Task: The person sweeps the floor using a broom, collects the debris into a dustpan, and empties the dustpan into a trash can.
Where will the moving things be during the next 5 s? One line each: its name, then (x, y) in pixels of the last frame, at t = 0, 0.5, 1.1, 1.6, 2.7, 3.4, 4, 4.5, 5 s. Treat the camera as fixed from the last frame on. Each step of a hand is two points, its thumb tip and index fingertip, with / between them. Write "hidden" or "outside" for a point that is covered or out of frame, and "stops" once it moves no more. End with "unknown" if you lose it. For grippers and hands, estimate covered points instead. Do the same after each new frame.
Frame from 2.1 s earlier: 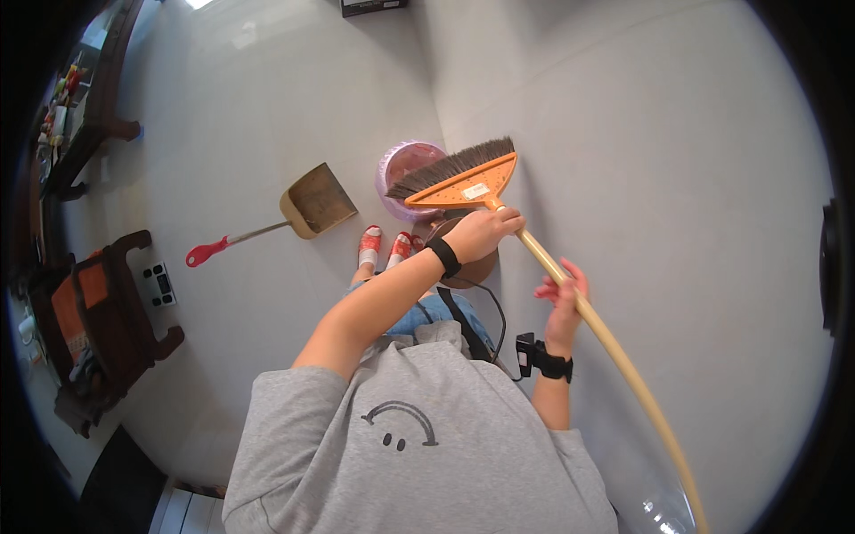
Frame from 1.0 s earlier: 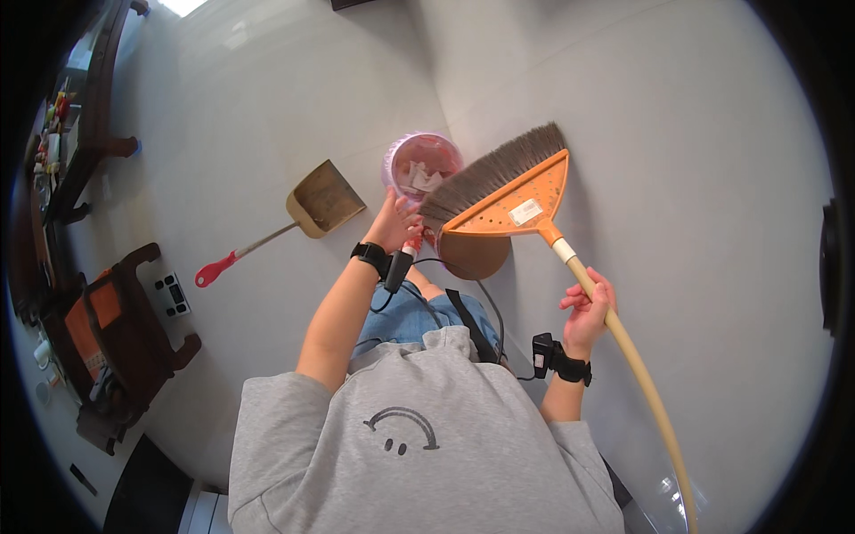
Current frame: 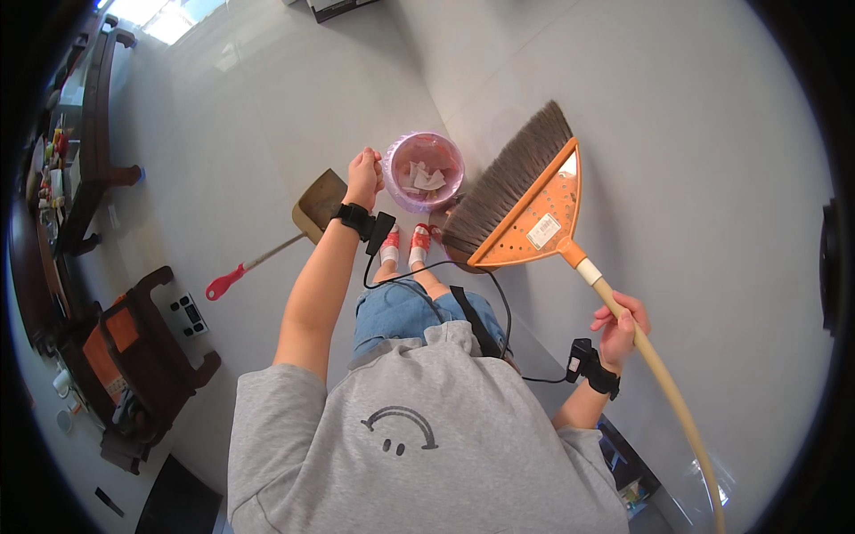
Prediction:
orange broom with yellow handle: (572, 252) (573, 256) (571, 255) (570, 252) (558, 254) (558, 246) (558, 241) (565, 238) (567, 237)
left hand: (373, 147)/(384, 158) (477, 187)/(477, 191) (437, 151)/(436, 158) (417, 143)/(420, 158) (443, 178)/(444, 180) (429, 159)/(424, 161) (394, 187)/(398, 183) (307, 273)/(308, 262) (278, 300)/(265, 291)
right hand: (626, 311)/(615, 293) (629, 315)/(617, 297) (628, 313)/(616, 298) (626, 307)/(614, 293) (603, 297)/(593, 292) (600, 293)/(592, 285) (613, 294)/(602, 279) (620, 278)/(604, 263) (621, 276)/(605, 259)

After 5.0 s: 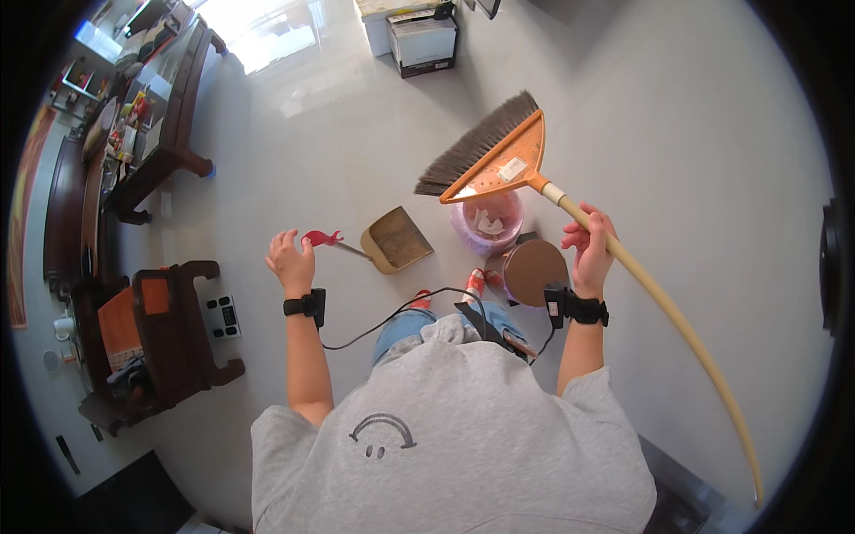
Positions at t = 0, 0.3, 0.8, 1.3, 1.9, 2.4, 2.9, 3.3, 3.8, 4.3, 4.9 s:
orange broom with yellow handle: (538, 182) (535, 183) (558, 197) (604, 325) (549, 407) (522, 380) (441, 337) (433, 306) (419, 210) (381, 303) (449, 258)
tan dustpan with red-grip long handle: (390, 243) (390, 243) (392, 227) (396, 236) (407, 289) (405, 286) (396, 287) (390, 279) (375, 292) stops
left hand: (302, 240)/(294, 232) (315, 225)/(307, 214) (323, 194)/(315, 188) (323, 206)/(315, 195) (342, 290)/(338, 280) (332, 311)/(326, 301) (320, 311)/(314, 303) (303, 323)/(297, 317) (292, 338)/(288, 333) (303, 331)/(298, 328) (302, 329)/(300, 325)
right hand: (597, 216)/(582, 206) (594, 217)/(579, 209) (600, 222)/(590, 224) (640, 340)/(629, 343) (607, 416)/(602, 407) (522, 388)/(523, 387) (489, 419)/(489, 426) (474, 422)/(477, 425) (446, 296)/(441, 304) (460, 401)/(458, 411) (481, 360)/(482, 369)

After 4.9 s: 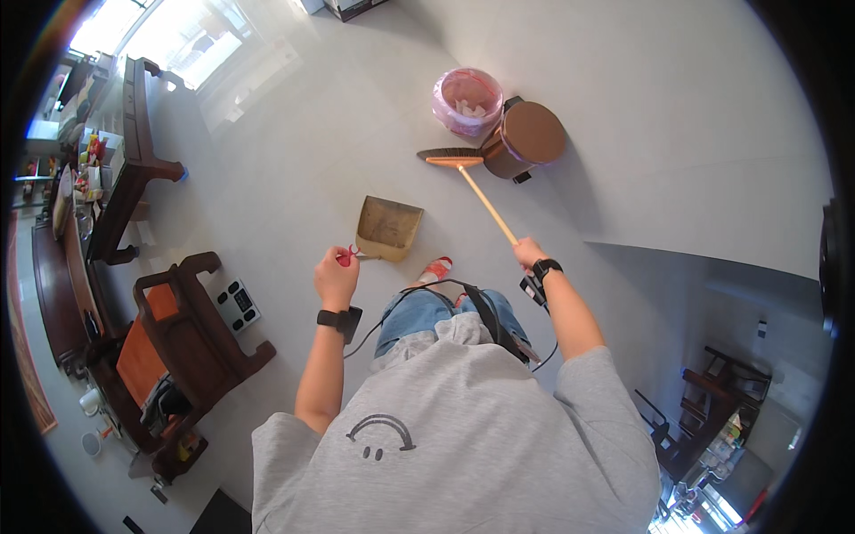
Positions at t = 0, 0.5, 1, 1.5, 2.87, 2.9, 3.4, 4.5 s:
orange broom with yellow handle: (460, 166) (493, 244) (578, 241) (487, 305) (465, 276) (470, 271) (470, 300) (529, 323)
tan dustpan with red-grip long handle: (386, 232) (404, 254) (447, 306) (441, 321) (405, 344) (405, 345) (403, 349) (421, 346)
left hand: (351, 257)/(347, 255) (353, 279)/(341, 276) (386, 346)/(378, 338) (409, 350)/(403, 345) (393, 373)/(388, 369) (392, 373)/(388, 368) (397, 370)/(392, 366) (389, 372)/(382, 366)
right hand: (513, 249)/(515, 257) (550, 346)/(550, 354) (569, 303)/(564, 312) (540, 384)/(540, 389) (528, 357)/(527, 361) (525, 351)/(524, 354) (524, 392)/(523, 384) (536, 390)/(537, 393)

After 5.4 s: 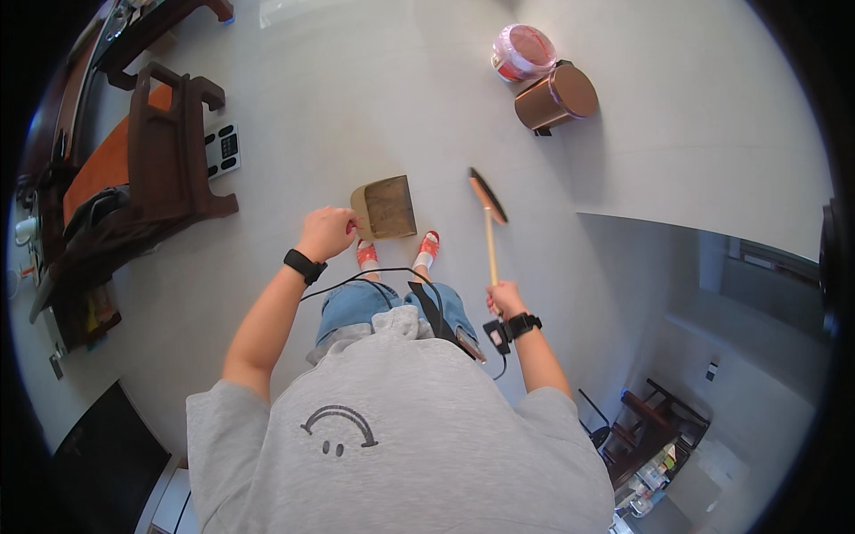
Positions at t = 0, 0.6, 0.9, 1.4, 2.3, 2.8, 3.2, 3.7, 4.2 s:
orange broom with yellow handle: (486, 207) (408, 143) (396, 126) (304, 150) (302, 133) (270, 172) (284, 120) (272, 260) (272, 183)
tan dustpan with red-grip long handle: (379, 210) (326, 213) (291, 218) (276, 226) (275, 210) (272, 232) (269, 270) (260, 300) (242, 335)
left hand: (350, 228)/(354, 225) (297, 254)/(295, 246) (283, 252)/(282, 247) (278, 268)/(276, 265) (283, 276)/(279, 276) (294, 295)/(290, 294) (285, 319)/(281, 315) (277, 323)/(274, 321) (257, 371)/(254, 365)
right hand: (488, 287)/(489, 291) (460, 238)/(461, 242) (425, 209)/(429, 211) (426, 188)/(427, 190) (411, 148)/(415, 147) (386, 110)/(388, 115) (353, 140)/(358, 141) (367, 208)/(379, 207) (329, 194)/(335, 192)

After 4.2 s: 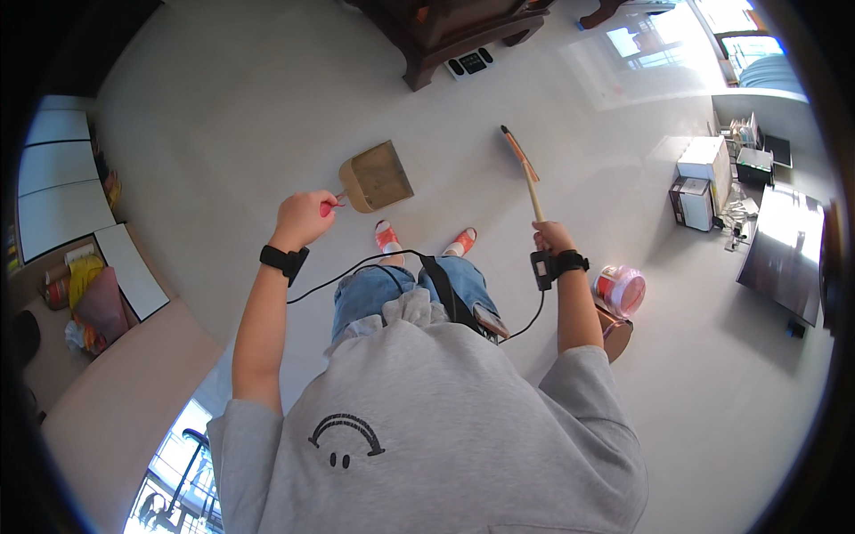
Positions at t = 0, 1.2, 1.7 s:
orange broom with yellow handle: (525, 167) (381, 135) (280, 131)
tan dustpan with red-grip long handle: (371, 179) (311, 202) (285, 209)
left hand: (332, 211)/(334, 203) (291, 253)/(287, 244) (263, 270)/(256, 269)
right hand: (532, 226)/(536, 232) (435, 215)/(437, 214) (395, 179)/(390, 175)

